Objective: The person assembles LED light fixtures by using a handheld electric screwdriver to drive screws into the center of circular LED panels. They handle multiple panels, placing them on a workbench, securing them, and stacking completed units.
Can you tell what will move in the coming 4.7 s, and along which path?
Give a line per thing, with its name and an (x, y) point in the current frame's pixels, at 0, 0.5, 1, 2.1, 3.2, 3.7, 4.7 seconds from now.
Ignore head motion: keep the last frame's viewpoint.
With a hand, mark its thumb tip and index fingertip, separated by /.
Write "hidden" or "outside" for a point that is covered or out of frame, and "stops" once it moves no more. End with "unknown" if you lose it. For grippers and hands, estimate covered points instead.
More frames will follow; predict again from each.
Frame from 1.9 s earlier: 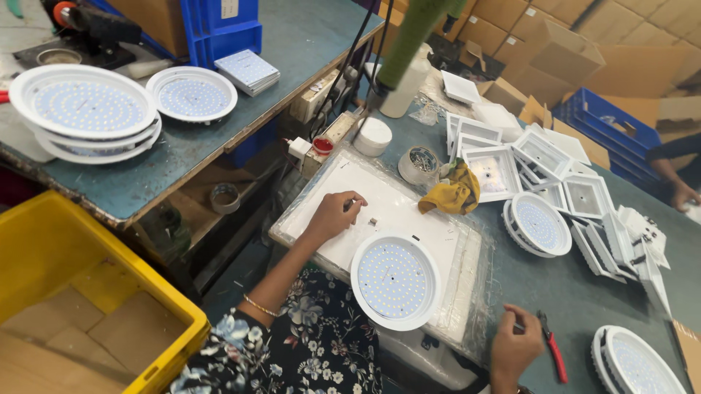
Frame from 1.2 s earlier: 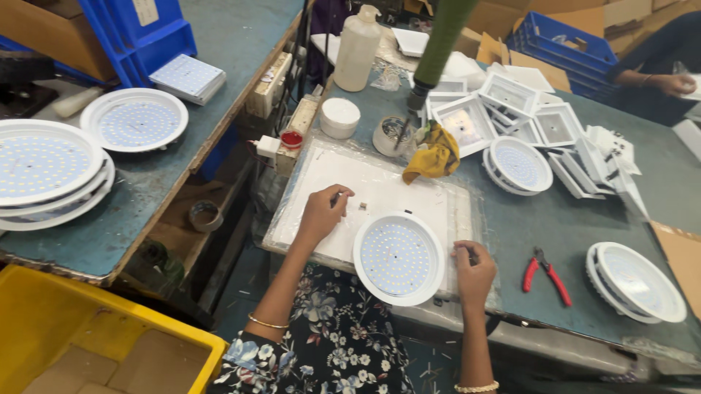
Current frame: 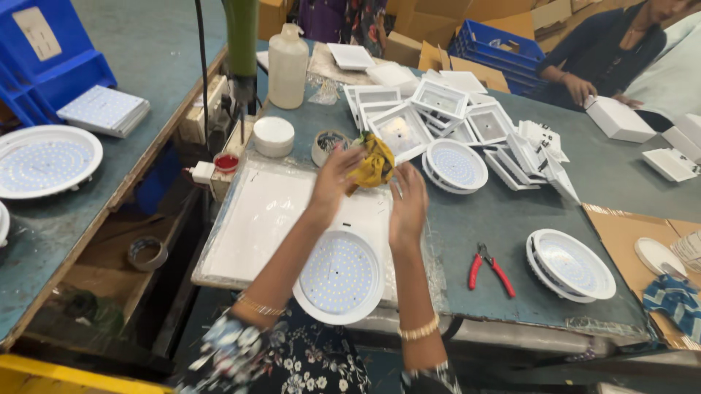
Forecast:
handful of small silver screws: hidden hidden hidden hidden (388, 98) (388, 98) (398, 125)
left hand: (336, 151)/(357, 151) (384, 97)/(392, 91) (374, 107)/(390, 98) (353, 109)/(381, 102) (355, 113)/(372, 106) (363, 110)/(373, 101) (366, 112)/(379, 104)
right hand: (413, 180)/(408, 169) (428, 100)/(406, 96) (427, 104)/(407, 101) (421, 108)/(401, 104) (418, 109)/(401, 104) (413, 111)/(396, 103) (410, 114)/(399, 109)

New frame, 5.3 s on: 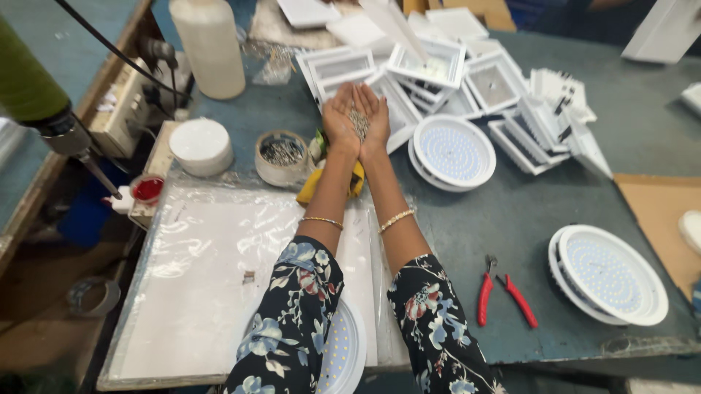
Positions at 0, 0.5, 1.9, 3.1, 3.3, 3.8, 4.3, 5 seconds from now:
green electric screwdriver: (27, 82) (27, 82) (27, 82) (27, 82) (27, 82) (27, 82) outside outside
handful of small silver screws: (357, 121) (392, 130) (344, 254) (353, 254) stops
left hand: (329, 96)/(347, 81) (360, 90)/(380, 74) (323, 192)/(350, 205) (337, 241)/(340, 240) (323, 247)/(328, 240) (212, 349)/(217, 332) outside/(180, 370) outside
right hand: (385, 97)/(363, 84) (422, 98)/(401, 80) (375, 212)/(347, 226) (343, 229)/(345, 228) (345, 240)/(341, 232) outside unknown

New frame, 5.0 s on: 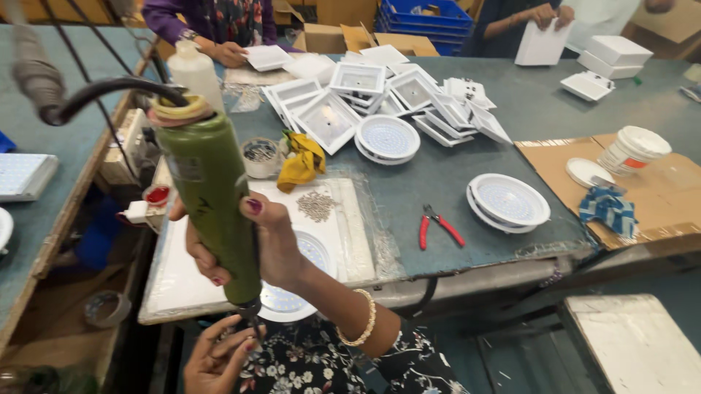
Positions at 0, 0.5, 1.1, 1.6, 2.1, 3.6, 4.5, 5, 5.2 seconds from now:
green electric screwdriver: (216, 197) (238, 202) (242, 170) (216, 161) (211, 169) (208, 157) (200, 161) (203, 148) (201, 146)
round white LED panel: (292, 278) (292, 278) (292, 278) (289, 270) (289, 271) (286, 275) (282, 277) (284, 268) (284, 265)
left hand: (247, 346)/(235, 319) (254, 349)/(239, 319) (233, 265)/(229, 272) (234, 266)/(233, 285) (237, 266)/(233, 281) (246, 270)/(235, 287) (293, 289)/(247, 263) (297, 286)/(265, 257) (295, 285)/(266, 256)
right hand: (250, 195)/(178, 219) (281, 193)/(201, 212) (273, 175)/(236, 159) (241, 170)/(212, 160) (235, 178)/(208, 168) (231, 172)/(205, 169) (223, 179)/(197, 160) (222, 175)/(201, 143) (223, 174)/(200, 141)

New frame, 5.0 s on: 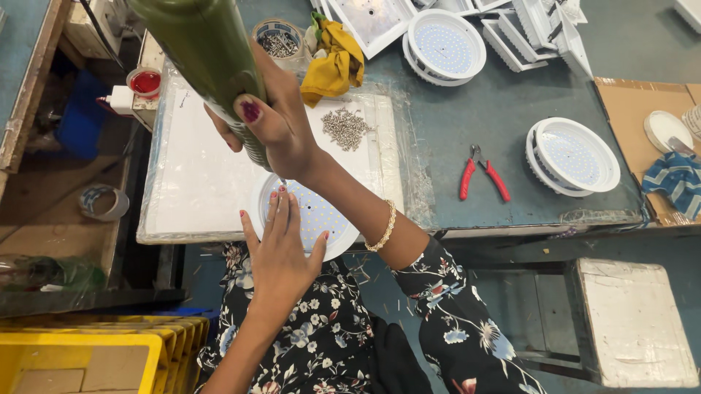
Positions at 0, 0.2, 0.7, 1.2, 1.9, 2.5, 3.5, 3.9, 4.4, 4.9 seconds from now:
green electric screwdriver: (214, 60) (210, 58) (277, 50) (497, 29) (522, 60) (527, 66) (526, 66) (531, 65) (527, 76) (493, 85)
yellow cloth: (332, 63) (332, 63) (332, 63) (342, 60) (271, 104) (186, 74) (203, 24) (191, 71) (242, 57) (336, 35)
clear tape roll: hidden hidden hidden hidden (329, 66) (323, 54) (331, 33) (325, 64) (325, 64) hidden
left hand: (323, 234)/(287, 197) (321, 233)/(289, 196) (288, 225)/(281, 202) (347, 77)/(337, 35) (292, 26)/(283, 16) (285, 51)/(282, 38) (287, 7)/(290, 4) (273, 59)/(274, 49) outside outside
right hand: (244, 106)/(207, 39) (245, 104)/(206, 36) (298, 48)/(248, 57) (567, 55)/(439, 61) (578, 75)/(465, 75) (581, 84)/(469, 78) (571, 86)/(467, 78) (577, 88)/(470, 80) (588, 93)/(467, 85) (541, 92)/(447, 86)

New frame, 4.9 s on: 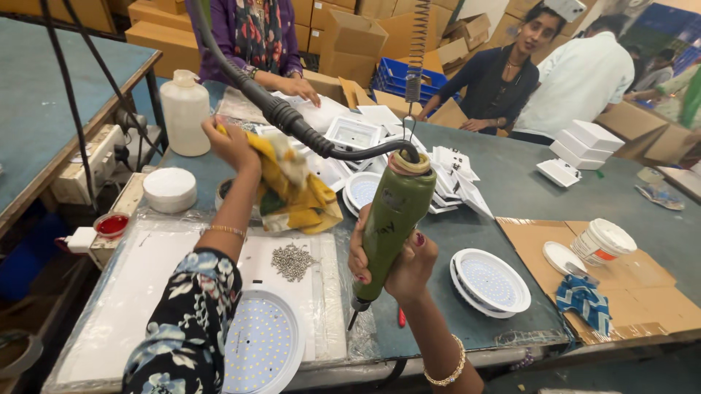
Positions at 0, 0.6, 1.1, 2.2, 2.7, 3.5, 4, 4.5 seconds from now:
green electric screwdriver: (391, 228) (386, 215) (389, 218) (376, 256) (240, 334) (304, 270) (311, 246) (326, 254)
yellow cloth: (290, 184) (308, 197) (316, 204) (339, 231) stops
round white LED panel: (252, 346) (252, 346) (252, 346) (252, 346) (252, 346) (252, 346) (245, 351) (237, 344)
left hand: (228, 118)/(227, 117) (288, 207)/(286, 202) (304, 181)/(308, 168) outside outside (161, 302)/(182, 307) (198, 311)/(189, 325) (201, 305)/(187, 317)
right hand: (420, 234)/(362, 227) (415, 228)/(353, 219) (419, 226)/(356, 220) (422, 278)/(338, 270) (323, 304)/(223, 313) (333, 274)/(274, 258) (348, 262)/(281, 264) (362, 263)/(304, 278)

